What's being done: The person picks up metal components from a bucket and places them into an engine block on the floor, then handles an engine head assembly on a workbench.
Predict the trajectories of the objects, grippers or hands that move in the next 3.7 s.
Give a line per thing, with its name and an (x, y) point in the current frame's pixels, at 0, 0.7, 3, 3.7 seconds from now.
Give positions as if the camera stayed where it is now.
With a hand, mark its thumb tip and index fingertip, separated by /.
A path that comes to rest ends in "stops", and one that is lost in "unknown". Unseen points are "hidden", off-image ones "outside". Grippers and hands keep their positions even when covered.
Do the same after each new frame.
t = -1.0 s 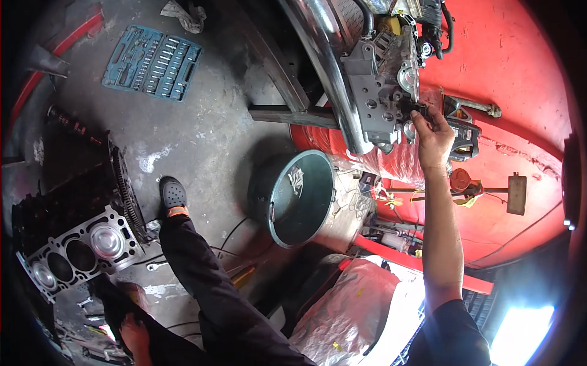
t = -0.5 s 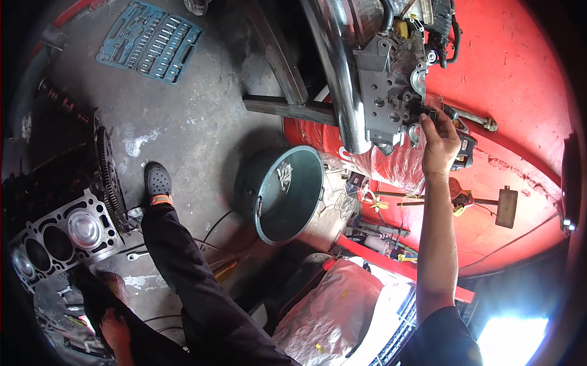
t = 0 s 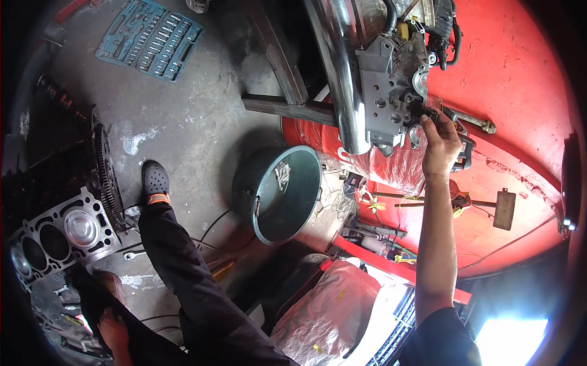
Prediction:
small black engine part: (421, 111) (422, 110) (359, 175) (432, 132)
left hand: (118, 320)/(110, 312) (117, 319)/(110, 311) (121, 313)/(110, 305) (209, 239)/(204, 233)
right hand: (426, 117)/(431, 108) (428, 115)/(429, 107) (369, 184)/(372, 176) (443, 133)/(432, 123)

